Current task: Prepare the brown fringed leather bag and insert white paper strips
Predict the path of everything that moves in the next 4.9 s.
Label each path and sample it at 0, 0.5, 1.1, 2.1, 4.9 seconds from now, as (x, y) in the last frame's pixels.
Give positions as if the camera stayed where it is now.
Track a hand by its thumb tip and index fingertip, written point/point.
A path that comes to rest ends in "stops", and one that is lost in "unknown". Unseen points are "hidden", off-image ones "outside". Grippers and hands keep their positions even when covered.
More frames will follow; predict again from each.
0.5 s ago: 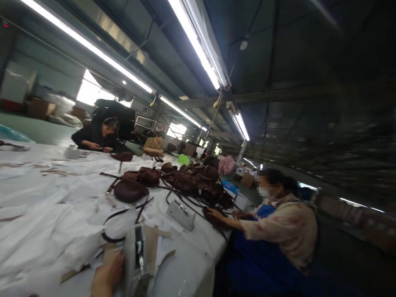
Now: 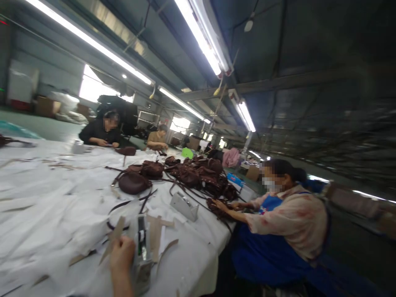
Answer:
brown cardboard strip: (113, 238) (116, 228) outside hidden hidden
right hand: (129, 237)/(134, 230) (115, 224)/(114, 224) outside outside outside

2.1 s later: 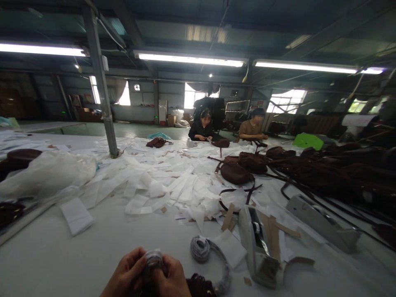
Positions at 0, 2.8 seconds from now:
rolled strap wrapped in white paper: (154, 261) (136, 252)
left hand: (148, 256)/(148, 265) (136, 251)/(144, 248)
right hand: (151, 264)/(148, 267) (147, 261)/(153, 246)

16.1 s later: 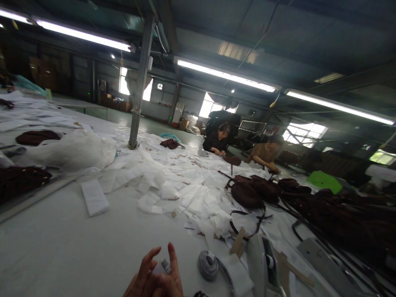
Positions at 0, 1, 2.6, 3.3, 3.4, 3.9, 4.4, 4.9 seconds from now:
rolled strap wrapped in white paper: (165, 266) (156, 231) (149, 249) stops
right hand: (162, 265)/(168, 245) outside/(170, 288) outside unknown

